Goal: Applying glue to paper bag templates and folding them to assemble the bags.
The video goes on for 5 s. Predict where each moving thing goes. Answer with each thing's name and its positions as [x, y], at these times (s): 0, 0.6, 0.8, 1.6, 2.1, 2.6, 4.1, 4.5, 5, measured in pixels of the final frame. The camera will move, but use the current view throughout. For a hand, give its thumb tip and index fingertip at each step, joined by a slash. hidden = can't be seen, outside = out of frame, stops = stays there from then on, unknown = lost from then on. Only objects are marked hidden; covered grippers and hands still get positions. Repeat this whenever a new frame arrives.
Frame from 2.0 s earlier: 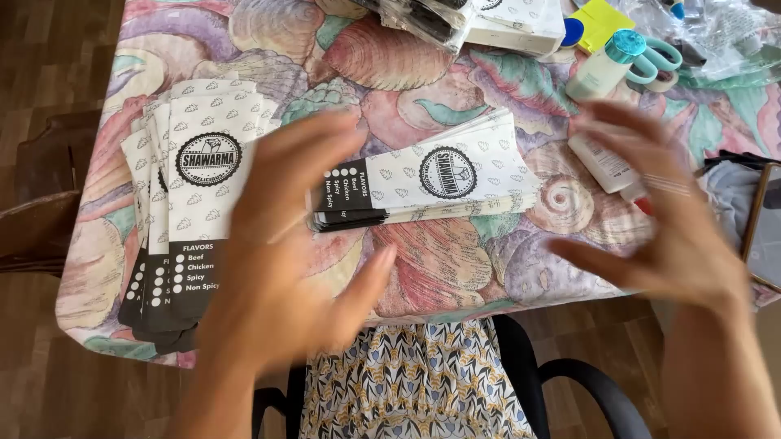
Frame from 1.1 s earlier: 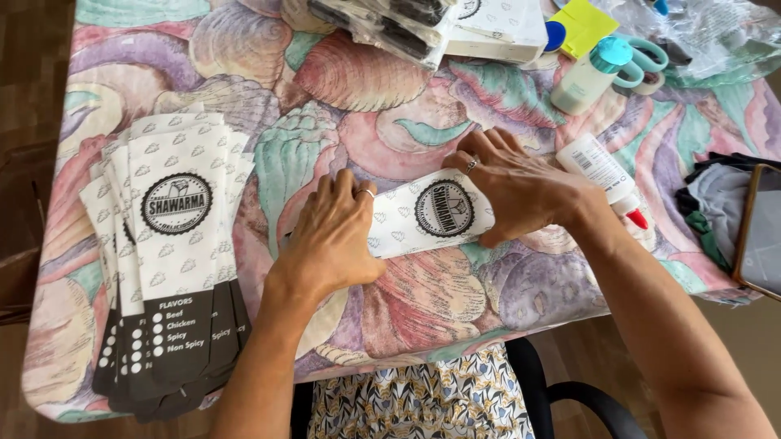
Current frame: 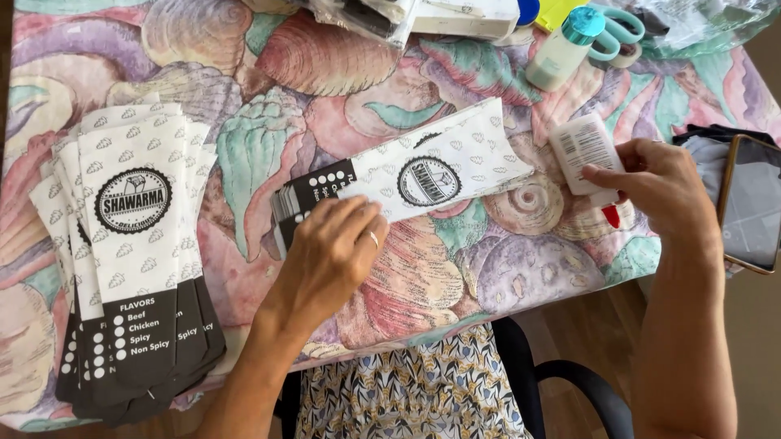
white glue bottle with red tip: [588, 162] [645, 204] [664, 216] [653, 245] [541, 282] [621, 264] [576, 226] stops
shawarma paper bag: [403, 185] [418, 258] [417, 260] stops
left hand: [373, 229]/[378, 221] [390, 307]/[396, 286] [382, 305]/[390, 292] [391, 299]/[389, 295] [379, 268]/[376, 275] [372, 253]/[369, 253] [392, 305]/[390, 300] [385, 317]/[391, 312] [378, 342]/[389, 297]
right hand: [587, 175]/[601, 170] [656, 209]/[652, 194] [672, 225]/[676, 203] [665, 250]/[688, 232] [551, 299]/[586, 285] [623, 268]/[666, 268] [607, 185]/[638, 172] [487, 290]/[479, 278] [402, 329]/[379, 268]

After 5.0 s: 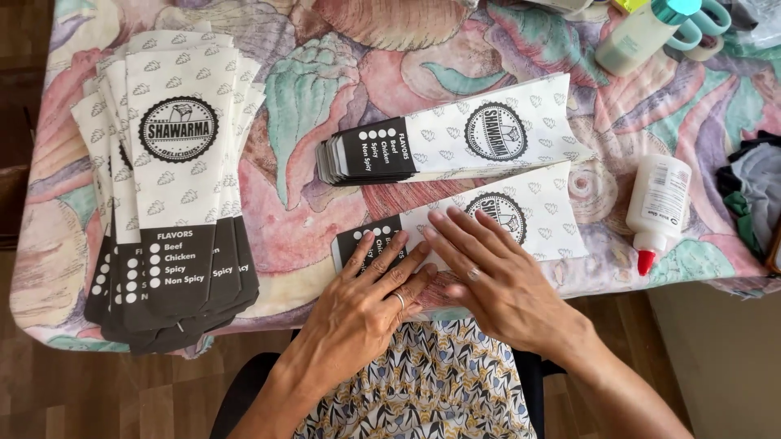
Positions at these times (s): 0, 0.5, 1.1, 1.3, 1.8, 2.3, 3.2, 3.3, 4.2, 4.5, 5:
white glue bottle with red tip: [658, 207] [658, 207] [658, 207] [658, 207] [658, 207] [654, 200] [622, 254] [652, 252] [388, 268] [636, 211] [600, 200]
shawarma paper bag: [461, 229] [463, 239] [449, 263] [465, 296] [169, 181] [185, 191] stops
shawarma paper bag: [458, 138] [458, 138] [458, 138] [458, 138] [439, 234] [445, 233] [449, 232] [449, 230] [455, 216] [451, 236] [449, 239]
left hand: [411, 308]/[431, 263] [438, 268]/[434, 220] [447, 305]/[442, 261] [419, 309]/[432, 288] [161, 193]/[96, 154] [393, 272]/[401, 259] [387, 237]/[385, 232] [387, 237]/[384, 232] [386, 218]/[380, 223] [404, 282]/[402, 264] [371, 300]/[382, 276]
right hand: [446, 295]/[428, 231] [509, 265]/[535, 183] [552, 187]/[566, 140] [520, 181]/[501, 149] [479, 274]/[465, 248] [635, 211]/[720, 166] [614, 277]/[643, 252] [642, 266]/[675, 253] [403, 284]/[423, 251] [669, 203]/[699, 202] [536, 279]/[526, 270]

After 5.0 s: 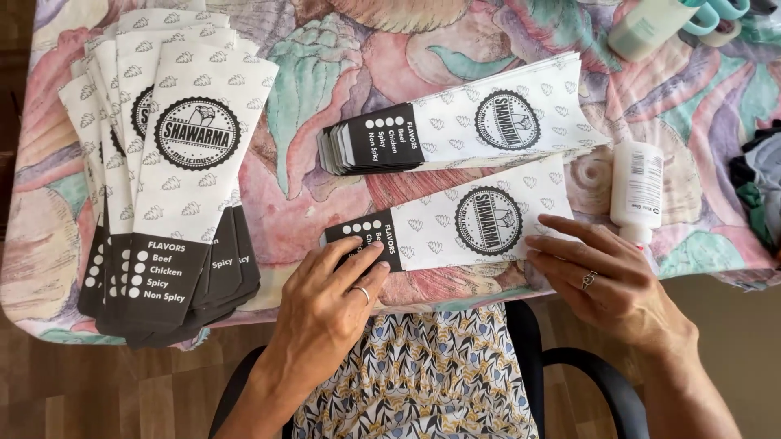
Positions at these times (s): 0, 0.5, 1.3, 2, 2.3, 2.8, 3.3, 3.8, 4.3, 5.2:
white glue bottle with red tip: [637, 190] [637, 190] [637, 190] [637, 190] [637, 190] [637, 190] [637, 190] [637, 196] [738, 228] [546, 258]
shawarma paper bag: [451, 227] [451, 229] [455, 228] [449, 227] [451, 225] [438, 270] [199, 159] [250, 161] stops
shawarma paper bag: [467, 126] [467, 126] [467, 126] [467, 126] [467, 126] [467, 126] [461, 240] [462, 233] [465, 234] [462, 220]
left hand: [371, 288]/[382, 264] [378, 276]/[382, 264] [430, 236]/[438, 223] [400, 262]/[349, 206] [404, 265]/[364, 201] [370, 298]/[383, 265] [185, 181]/[162, 149] [408, 275]/[418, 254] [416, 253]/[414, 251] [402, 216]/[395, 221]
right hand: [540, 267]/[530, 257] [539, 260]/[532, 253] [536, 257]/[522, 170] [548, 256]/[538, 158] [607, 252]/[588, 147] [555, 148]/[546, 140] [508, 278]/[501, 251] [635, 210]/[672, 171] [751, 241]/[780, 206] [543, 273]/[561, 258]

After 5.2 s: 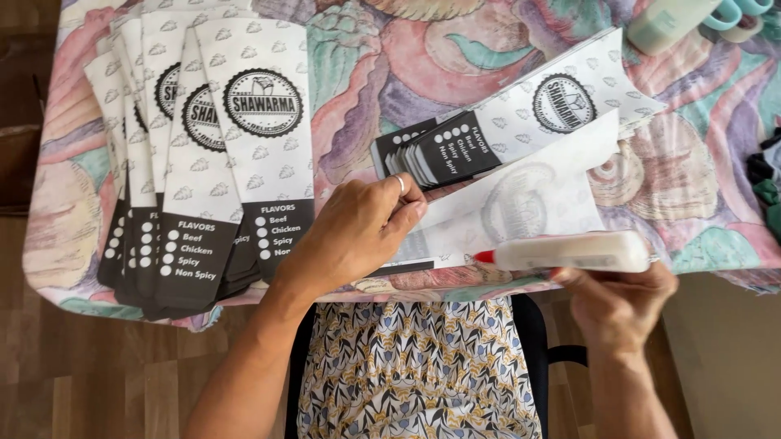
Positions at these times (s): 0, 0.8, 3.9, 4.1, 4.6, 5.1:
white glue bottle with red tip: [567, 254] [701, 194] [691, 166] [684, 173] [701, 226] [692, 236]
shawarma paper bag: [482, 213] [486, 226] [233, 142] stops
shawarma paper bag: [527, 121] [527, 121] [488, 212] [482, 216] stops
left hand: [421, 209]/[413, 214] [441, 293]/[453, 261] [485, 258]/[484, 222] [454, 250]/[468, 236] [462, 199]/[451, 220] [479, 189]/[465, 198]
right hand: [559, 271]/[578, 257] [713, 190]/[732, 186] unknown

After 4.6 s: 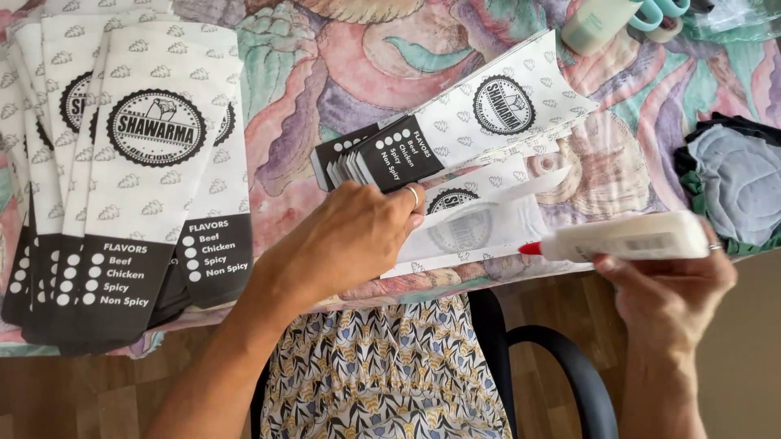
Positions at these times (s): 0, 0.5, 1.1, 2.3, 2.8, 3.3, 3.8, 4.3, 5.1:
white glue bottle with red tip: [622, 239] [618, 246] [372, 279] [617, 197] [617, 197] [617, 197] [617, 197] [617, 197] [672, 192]
stack of unglued paper bag templates: [464, 128] [464, 128] [464, 128] [464, 128] [464, 128] [468, 129] [466, 126] [414, 86] [402, 80]
shawarma paper bag: [427, 232] [423, 230] [433, 220] [275, 200] [137, 188] stops
shawarma paper bag: [469, 123] [469, 123] [469, 123] [469, 123] [392, 233] [407, 236] [407, 234] [396, 213] [407, 203]
shawarma paper bag: hidden hidden hidden hidden [465, 127] [471, 126] [468, 121] [417, 81] [407, 74]
left hand: [403, 216]/[393, 238] [419, 206]/[406, 215] [420, 195]/[403, 211] [193, 244]/[168, 225] [323, 208]/[322, 192] [383, 151]/[388, 135] [382, 155]/[394, 123] [324, 81]/[328, 20] [384, 231]/[385, 230]
right hand: [605, 261]/[638, 243] [600, 259]/[644, 242] [379, 288]/[415, 243] [550, 147]/[548, 119] [429, 259]/[423, 236] [472, 257]/[471, 222] [471, 260]/[471, 223] [461, 242]/[467, 205] [684, 191]/[686, 215]

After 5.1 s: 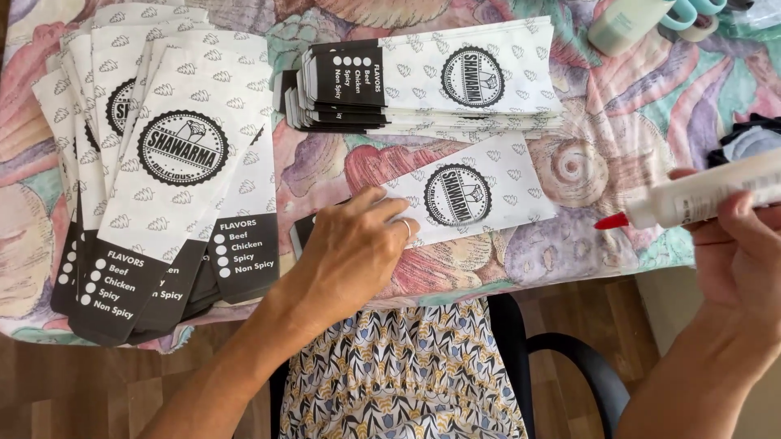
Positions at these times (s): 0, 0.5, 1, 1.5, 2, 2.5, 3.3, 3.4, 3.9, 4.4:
white glue bottle with red tip: [702, 195] [633, 203] [496, 234] [501, 214] [605, 190] [605, 190] [605, 190] [605, 190] [608, 195] [628, 210]
shawarma paper bag: [425, 205] [425, 208] [425, 206] [427, 202] [425, 208] [424, 211] [145, 175] stops
shawarma paper bag: [427, 74] [427, 74] [427, 74] [427, 74] [427, 74] [427, 74] [415, 191] [416, 212] [417, 208] [418, 215]
left hand: [401, 233]/[403, 232] [394, 200]/[391, 203] [393, 189]/[389, 198] [400, 215]/[395, 216] [424, 297]/[422, 236] [399, 310]/[367, 226] [128, 235]/[76, 208] [182, 230]/[179, 215] [360, 259]/[366, 234] [359, 225]/[356, 224]
right hand: [715, 194]/[717, 219] [631, 218]/[671, 207] [504, 252]/[537, 238] [504, 222]/[532, 197] [523, 249]/[527, 193] [517, 260]/[546, 185] [486, 204]/[446, 196] [482, 240]/[457, 220] [597, 216]/[643, 183] [607, 237]/[632, 197]

